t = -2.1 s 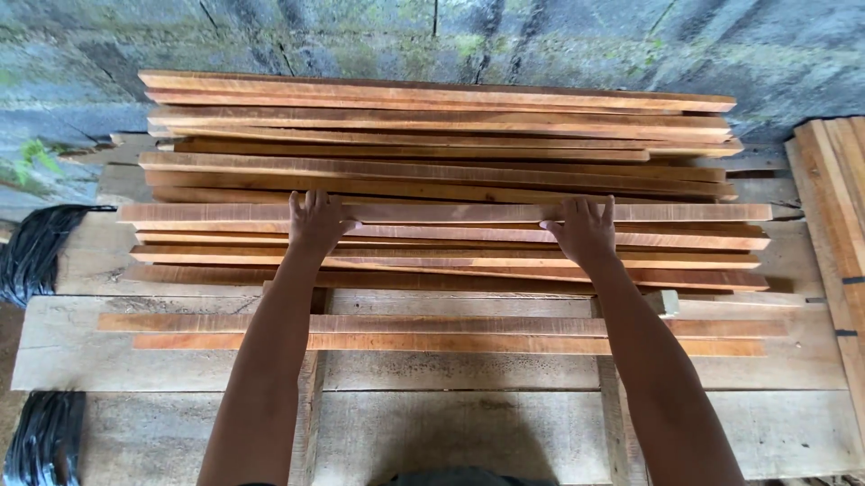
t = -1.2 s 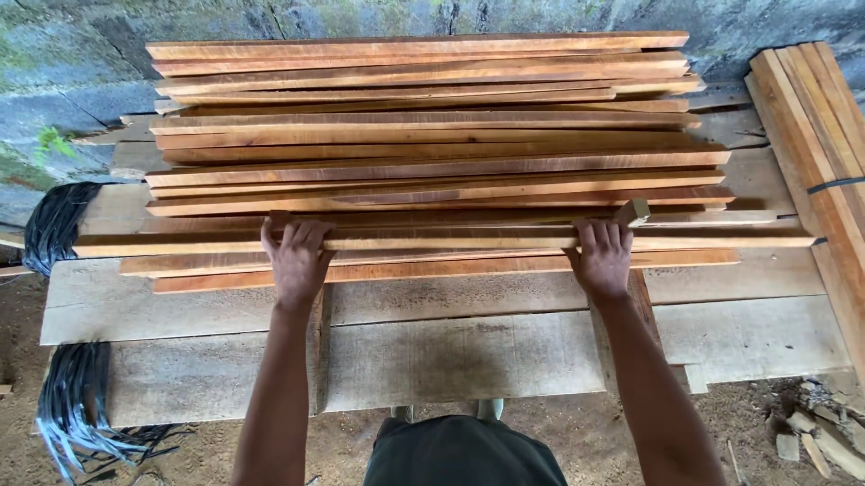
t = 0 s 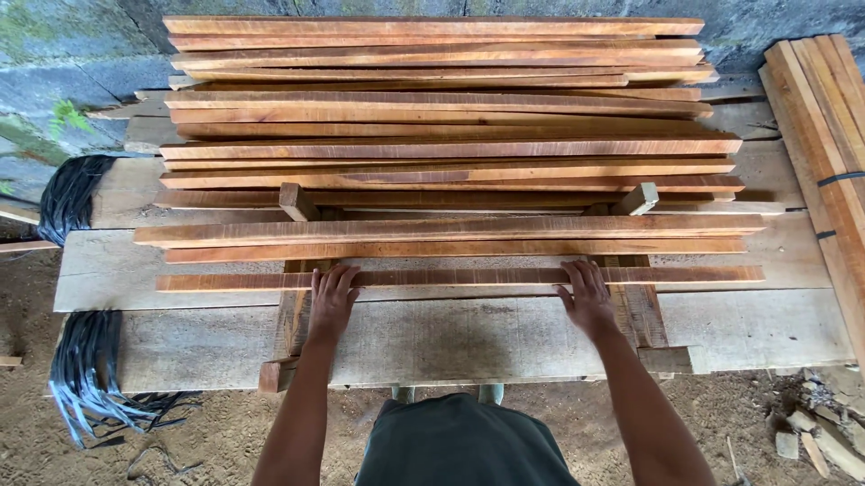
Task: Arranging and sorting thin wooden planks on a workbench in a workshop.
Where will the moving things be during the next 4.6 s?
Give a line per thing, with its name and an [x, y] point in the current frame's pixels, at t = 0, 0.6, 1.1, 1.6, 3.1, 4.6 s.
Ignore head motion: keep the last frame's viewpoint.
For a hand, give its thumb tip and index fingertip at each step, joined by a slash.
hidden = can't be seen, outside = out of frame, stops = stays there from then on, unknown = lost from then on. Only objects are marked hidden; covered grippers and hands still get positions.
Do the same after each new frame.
thin reddish-brown wooden plank: [459, 278] [457, 255] [453, 247] [452, 247] [450, 258] [450, 258]
left hand: [362, 287]/[357, 265] [357, 270]/[352, 251] [352, 262]/[344, 250] [357, 261]/[351, 239] [380, 214]/[369, 235] [372, 168]/[353, 148]
right hand: [554, 285]/[561, 262] [553, 261]/[564, 250] [556, 249]/[562, 241] [544, 251]/[557, 228] [535, 213]/[548, 222] [546, 165]/[563, 140]

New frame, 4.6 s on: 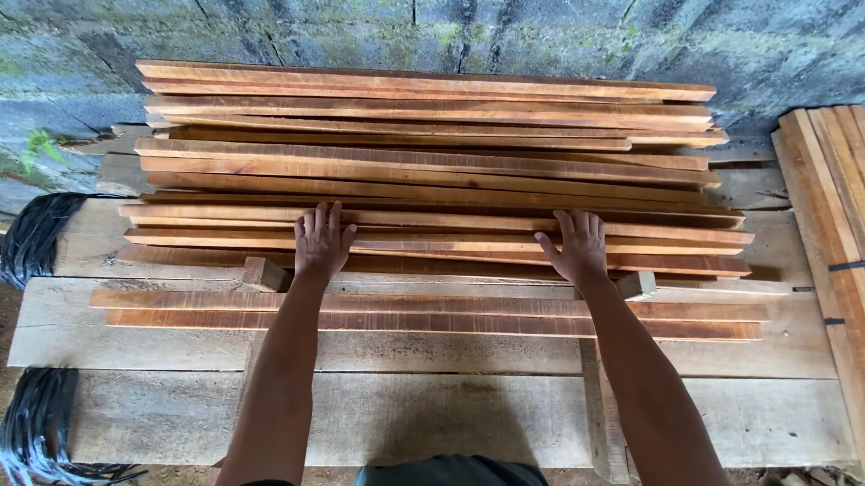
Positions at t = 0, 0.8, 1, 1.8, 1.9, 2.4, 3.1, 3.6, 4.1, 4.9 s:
thin golden-orange wooden plank: [437, 221] [421, 216] [433, 231] [418, 306] [415, 317] [431, 339] [426, 326] stops
left hand: [354, 226]/[336, 203] [343, 215]/[335, 212] [340, 236]/[329, 216] [320, 318]/[300, 293] [325, 328]/[302, 306] [344, 350]/[328, 329] [328, 337]/[332, 321] [329, 334]/[331, 317] [324, 328]/[327, 313] [328, 338]/[321, 305]
right hand: [538, 236]/[557, 213] [555, 237]/[563, 225] [562, 250]/[571, 224] [561, 321]/[573, 297] [560, 326]/[574, 307] [553, 359]/[564, 336] [547, 344]/[554, 325] [547, 343]/[554, 324] [554, 341]/[565, 322] [548, 345]/[570, 313]

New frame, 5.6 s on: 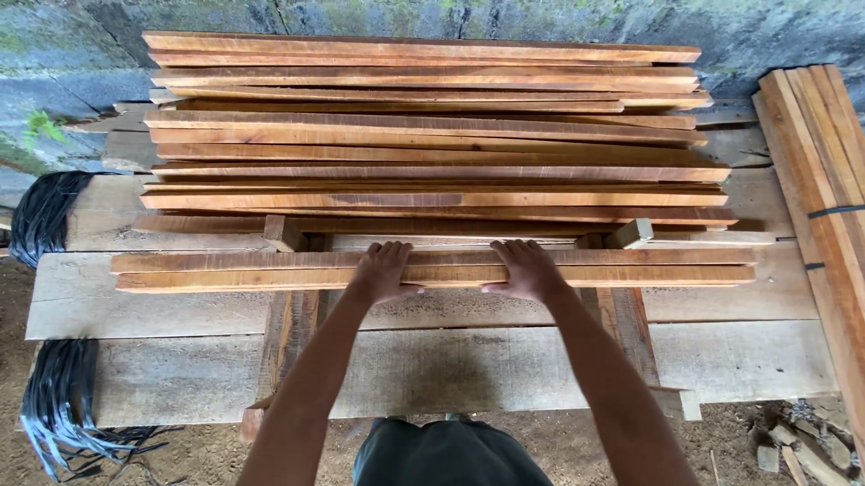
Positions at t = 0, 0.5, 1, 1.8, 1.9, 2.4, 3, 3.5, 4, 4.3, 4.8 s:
thin orange-brown wooden plank: [435, 188] [435, 188] [435, 188] [435, 188] [435, 188] [435, 188] [443, 173] [444, 182] [449, 190] [444, 227] [463, 292]
left hand: [417, 292]/[408, 250] [380, 292]/[365, 256] [371, 247]/[361, 259] [354, 237]/[343, 248] [354, 238]/[345, 247] [358, 192]/[345, 157] [358, 191]/[349, 168] [360, 190]/[351, 174] [345, 204]/[331, 179] [330, 223]/[327, 216] [371, 305]/[347, 285]
right hand: [484, 291]/[493, 246] [516, 285]/[524, 248] [524, 239]/[539, 249] [526, 230]/[536, 238] [527, 229]/[537, 236] [526, 179]/[539, 150] [516, 179]/[534, 162] [525, 188]/[534, 171] [549, 208]/[565, 175] [562, 228]/[570, 216] [548, 304]/[569, 273]

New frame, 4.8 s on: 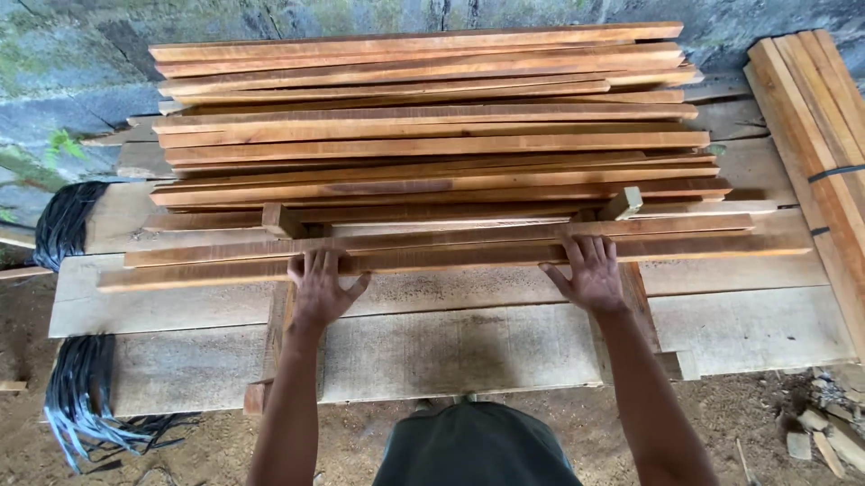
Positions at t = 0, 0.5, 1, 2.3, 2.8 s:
thin orange-brown wooden plank: [457, 257] [443, 293] [444, 294] [440, 271] [443, 288]
left hand: [369, 273]/[346, 255] [368, 305]/[353, 286] [367, 301]/[358, 288] [356, 284]/[352, 275] [358, 299]/[356, 288]
right hand: [540, 264]/[560, 233] [528, 299]/[538, 276] [536, 298]/[540, 277] [527, 282]/[533, 260] [533, 295]/[539, 282]

